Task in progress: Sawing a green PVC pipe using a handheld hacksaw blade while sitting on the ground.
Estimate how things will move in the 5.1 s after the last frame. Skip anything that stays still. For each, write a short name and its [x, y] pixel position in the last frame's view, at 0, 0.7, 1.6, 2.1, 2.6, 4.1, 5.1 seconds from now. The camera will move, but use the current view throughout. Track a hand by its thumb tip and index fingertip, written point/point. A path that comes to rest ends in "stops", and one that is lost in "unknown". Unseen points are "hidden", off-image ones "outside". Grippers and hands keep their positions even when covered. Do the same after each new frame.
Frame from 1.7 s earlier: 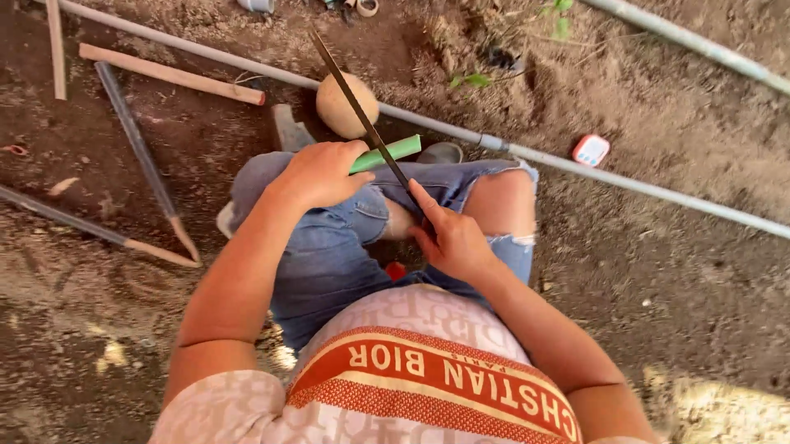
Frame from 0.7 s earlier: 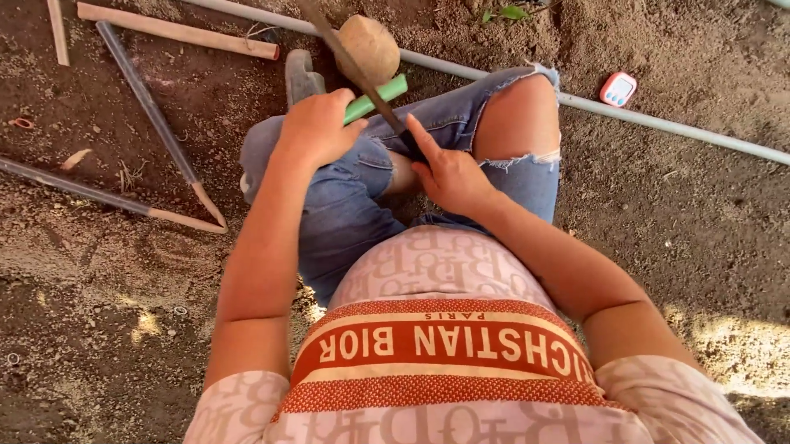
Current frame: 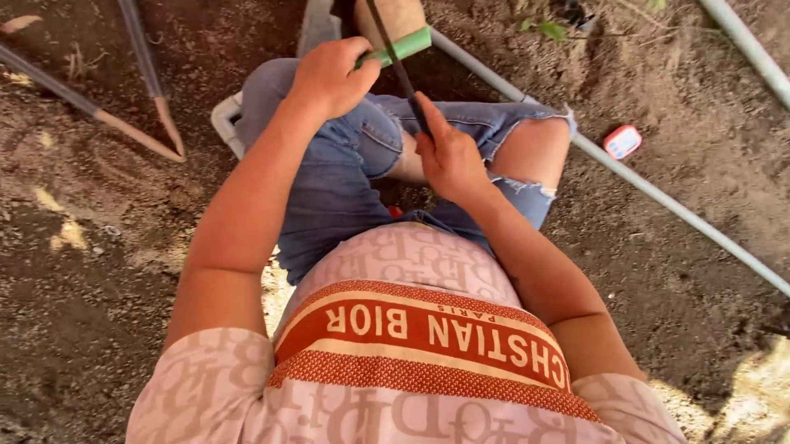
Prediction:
short green PVC pipe: [393, 51] [371, 48] [394, 51] [426, 47] [370, 71] [316, 88] [308, 80]
dark hacksaw blade: [394, 58] [364, 36] [379, 29] [404, 4] [324, 30] [302, 86] [293, 78]
left hand: [372, 65]/[368, 62] [365, 73]/[344, 61] [375, 77]/[362, 59] [408, 81]/[409, 59] [344, 79]/[346, 89] [289, 85]/[293, 106] [280, 79]/[285, 101]
right hand: [424, 142]/[420, 96] [407, 139]/[396, 85] [425, 149]/[418, 95] [439, 148]/[440, 90] [411, 139]/[391, 94] [381, 164]/[354, 122] [371, 153]/[340, 110]

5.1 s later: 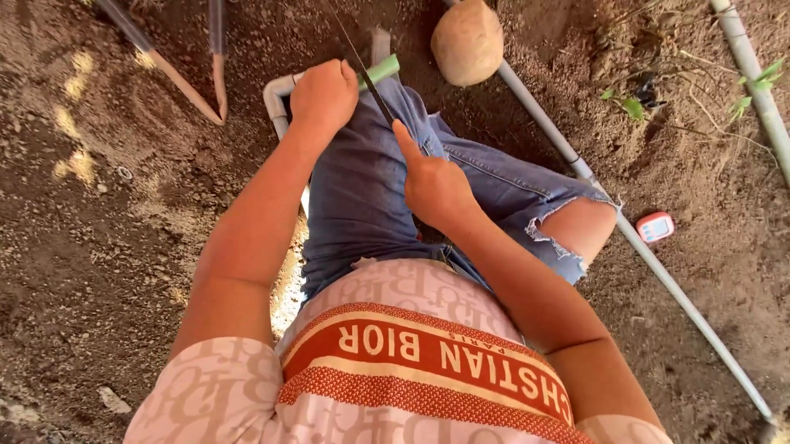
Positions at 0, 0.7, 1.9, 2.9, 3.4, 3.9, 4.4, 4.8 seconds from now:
short green PVC pipe: [372, 75] [370, 77] [368, 77] [377, 90] [376, 88] [371, 90] stops
dark hacksaw blade: [365, 75] [374, 101] [368, 65] [355, 55] [349, 54] [352, 63] [351, 68] [358, 80]
left hand: [345, 66]/[339, 88] [342, 63]/[335, 88] [345, 104]/[342, 89] [342, 101]/[338, 104] [340, 110]/[339, 107] stops
right hand: [418, 175]/[403, 124] [431, 208]/[415, 161] [420, 157]/[410, 109] [397, 136]/[383, 84] [392, 136]/[379, 87] [403, 152]/[388, 104] [406, 156]/[388, 108] [417, 172]/[399, 124]

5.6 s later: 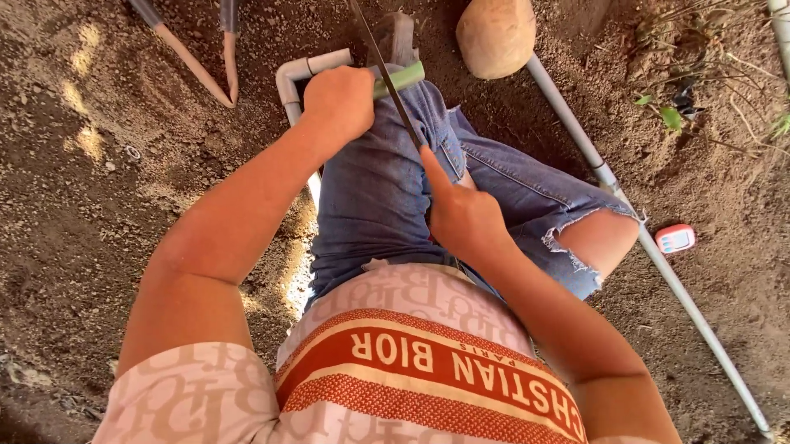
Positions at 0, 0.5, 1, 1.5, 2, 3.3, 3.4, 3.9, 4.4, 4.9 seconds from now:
short green PVC pipe: [393, 81] [395, 83] [395, 81] [398, 80] [395, 80] [387, 64] [382, 65] [390, 72] stops
dark hacksaw blade: [388, 80] [400, 100] [395, 88] [400, 93] [393, 89] [386, 58] [392, 79] [394, 92] stops
left hand: [355, 100]/[358, 96] [358, 94]/[362, 87] [357, 96]/[363, 89] [359, 96]/[364, 91] [356, 95]/[361, 89] [344, 82]/[354, 71] [341, 83]/[350, 75] [349, 86]/[355, 74] stops
right hand: [444, 201]/[428, 150] [454, 211]/[446, 169] [446, 198]/[439, 153] [455, 203]/[446, 159] [447, 203]/[437, 157] [425, 164]/[413, 102] [437, 189]/[428, 135] [441, 196]/[425, 142] [442, 196]/[428, 147] [440, 197]/[429, 152]

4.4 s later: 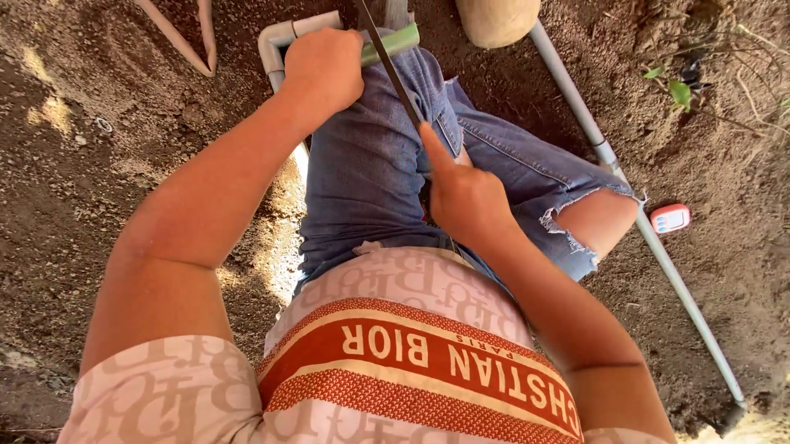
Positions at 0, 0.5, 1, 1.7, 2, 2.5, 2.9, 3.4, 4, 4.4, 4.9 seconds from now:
short green PVC pipe: [384, 47] [385, 46] [384, 46] [394, 51] [394, 54] [390, 49] [393, 49] [383, 49] [380, 45] [376, 34] [365, 46]
dark hacksaw blade: [390, 69] [390, 71] [389, 72] [386, 39] [385, 40] [382, 25] [379, 31] [365, 36] [363, 35] [371, 51] [410, 67]
left hand: [343, 67]/[351, 50] [342, 67]/[351, 53] [341, 67]/[347, 59] [364, 63]/[361, 70] [364, 80]/[355, 82] [369, 59]/[361, 40] [364, 44]/[353, 51] [353, 36]/[341, 55] [350, 35]/[338, 50] [347, 25]/[335, 39] [340, 35]/[338, 47]
right hand: [442, 179]/[429, 127] [441, 180]/[430, 132] [440, 183]/[428, 135] [427, 134]/[416, 85] [425, 139]/[415, 89] [417, 148]/[413, 95] [412, 147]/[410, 93] [420, 150]/[409, 95] [413, 146]/[401, 87] [422, 174]/[412, 116] [443, 192]/[446, 148]

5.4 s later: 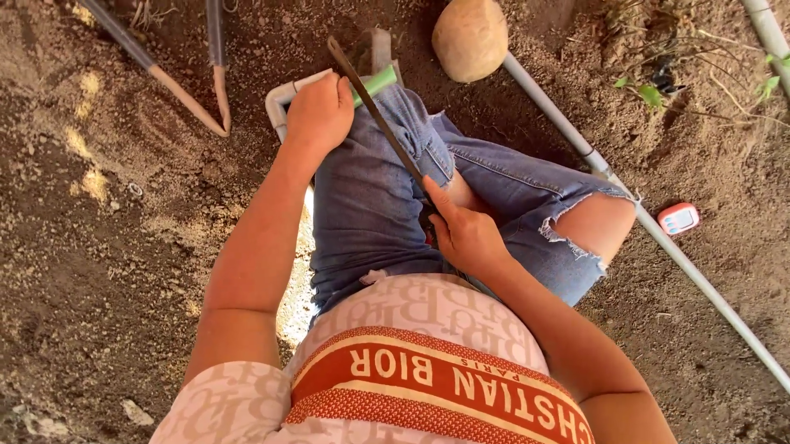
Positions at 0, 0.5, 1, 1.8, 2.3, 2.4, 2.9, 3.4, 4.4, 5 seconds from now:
short green PVC pipe: [370, 86] [370, 89] [366, 87] [371, 97] [381, 100] [385, 104] [367, 95] [372, 107] [375, 102] [367, 90]
dark hacksaw blade: [381, 122] [375, 116] [372, 116] [378, 131] [375, 112] [382, 118] [364, 90] [365, 113] [365, 103] [374, 118]
left hand: [344, 83]/[338, 101] [343, 88]/[337, 103] [335, 79]/[337, 111] [340, 86]/[337, 109] [352, 90]/[343, 113] [356, 96]/[348, 113] [339, 80]/[331, 100] [344, 90]/[339, 118] [338, 81]/[337, 112] [338, 76]/[334, 104]
right hand: [437, 219]/[431, 181] [434, 214]/[422, 172] [437, 219]/[412, 172] [427, 231]/[420, 182] [429, 204]/[409, 163] [430, 202]/[410, 159] [421, 189]/[395, 138] [418, 196]/[391, 153] [408, 193]/[393, 150] [435, 213]/[420, 170]

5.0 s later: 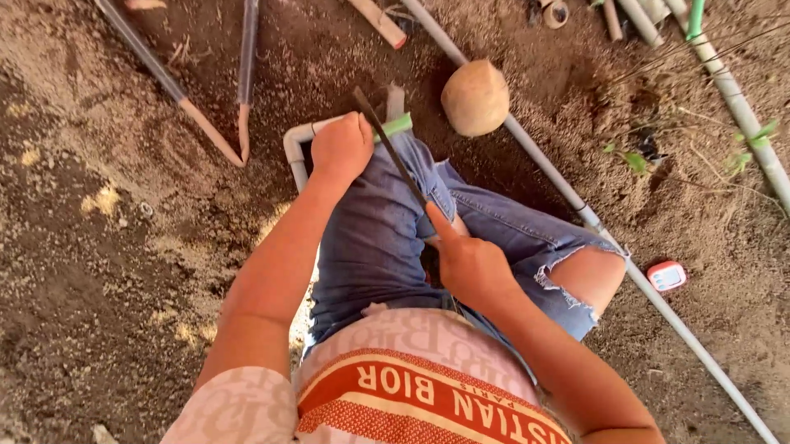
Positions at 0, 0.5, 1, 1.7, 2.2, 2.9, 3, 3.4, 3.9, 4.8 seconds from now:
dark hacksaw blade: [394, 154] [387, 150] [400, 151] [396, 140] [388, 154] [379, 143] [374, 132] [378, 148] [380, 151] [397, 151]
left hand: [361, 116]/[355, 139] [360, 116]/[354, 133] [360, 108]/[353, 123] [364, 107]/[355, 122] [358, 116]/[351, 130] [357, 120]/[350, 134] [356, 119]/[350, 134] [357, 119]/[350, 133] [354, 118]/[348, 132] [354, 104]/[348, 120]
right hand: [444, 243]/[433, 203] [433, 244]/[425, 203] [444, 261]/[437, 212] [438, 235]/[431, 185] [432, 237]/[417, 192] [424, 222]/[412, 177] [419, 210]/[407, 166] [424, 238]/[409, 195] [429, 240]/[419, 204] [438, 238]/[433, 196]

